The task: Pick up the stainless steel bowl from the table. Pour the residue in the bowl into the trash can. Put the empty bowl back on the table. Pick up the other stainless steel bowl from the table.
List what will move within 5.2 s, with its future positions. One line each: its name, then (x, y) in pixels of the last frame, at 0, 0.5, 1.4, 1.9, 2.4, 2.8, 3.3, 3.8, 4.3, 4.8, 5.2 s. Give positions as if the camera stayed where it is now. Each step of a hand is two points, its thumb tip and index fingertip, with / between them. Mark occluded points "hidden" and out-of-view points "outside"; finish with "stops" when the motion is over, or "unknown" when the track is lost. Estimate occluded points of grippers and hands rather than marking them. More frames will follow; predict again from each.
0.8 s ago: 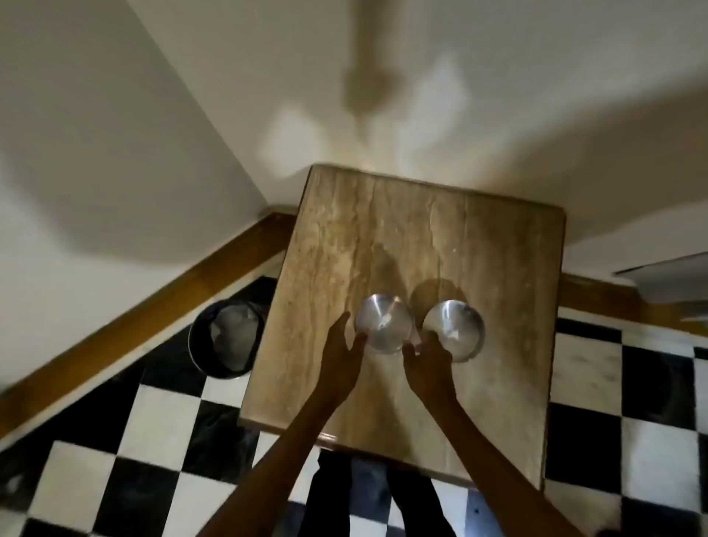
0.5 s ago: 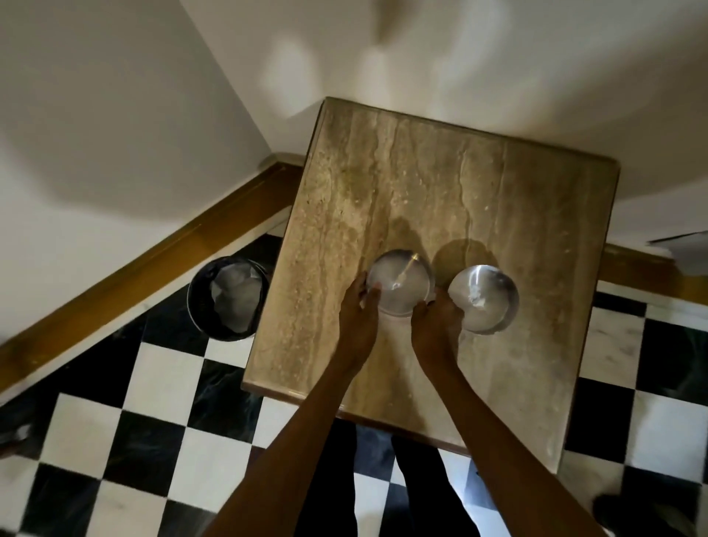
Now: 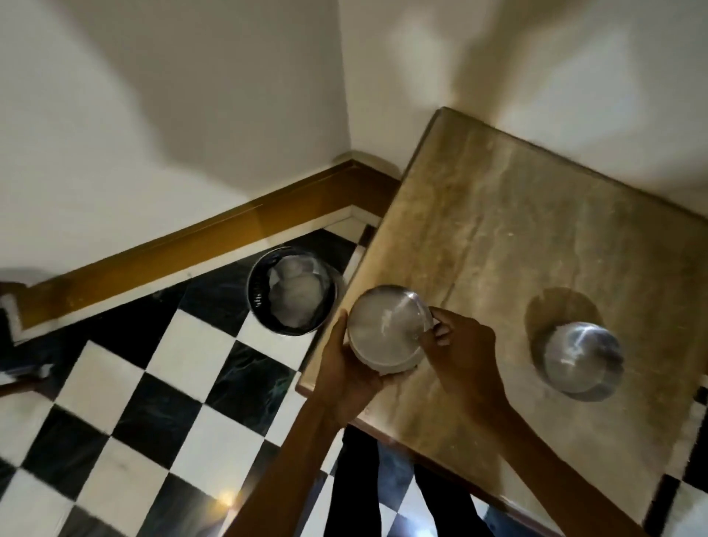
stainless steel bowl: (388, 329) (277, 291) (279, 286) (285, 287) (286, 280) (331, 280) (497, 260) (545, 223) stops
stainless steel bowl: (582, 361) (582, 361) (582, 361) (582, 361) (582, 361) (582, 361) (582, 361) (582, 361) (556, 367) (392, 347) (289, 294)
left hand: (351, 314)/(394, 318) (247, 283)/(287, 278) (309, 304)/(271, 271) (315, 311)/(279, 272) (313, 299)/(279, 262) (302, 243)/(333, 260) (474, 247)/(469, 239) (531, 249)/(536, 245) (546, 352)/(550, 352) (359, 335)/(397, 343) (243, 274)/(298, 280)
right hand: (420, 326)/(416, 320) (306, 283)/(301, 271) (268, 319)/(273, 267) (275, 329)/(283, 273) (278, 315)/(283, 270) (348, 272)/(349, 253) (517, 282)/(523, 270) (611, 289)/(613, 272) (614, 366)/(606, 357) (432, 338)/(426, 328) (299, 274)/(302, 276)

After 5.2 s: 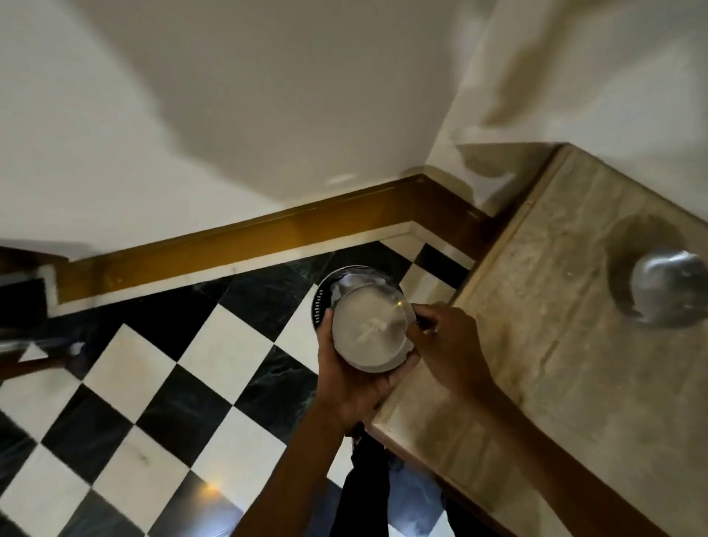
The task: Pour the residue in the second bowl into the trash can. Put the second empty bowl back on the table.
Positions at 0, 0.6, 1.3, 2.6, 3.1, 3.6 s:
stainless steel bowl: (373, 327) (366, 311) (380, 308) (472, 361) (630, 382) outside
left hand: (343, 309)/(387, 315) (385, 344)/(339, 282) (394, 343)/(356, 278) (428, 310)/(433, 314) (658, 399)/(663, 378) outside
right hand: (405, 316)/(402, 316) (354, 355)/(361, 295) (359, 359)/(368, 300) (532, 370)/(527, 339) (700, 423)/(702, 398) outside

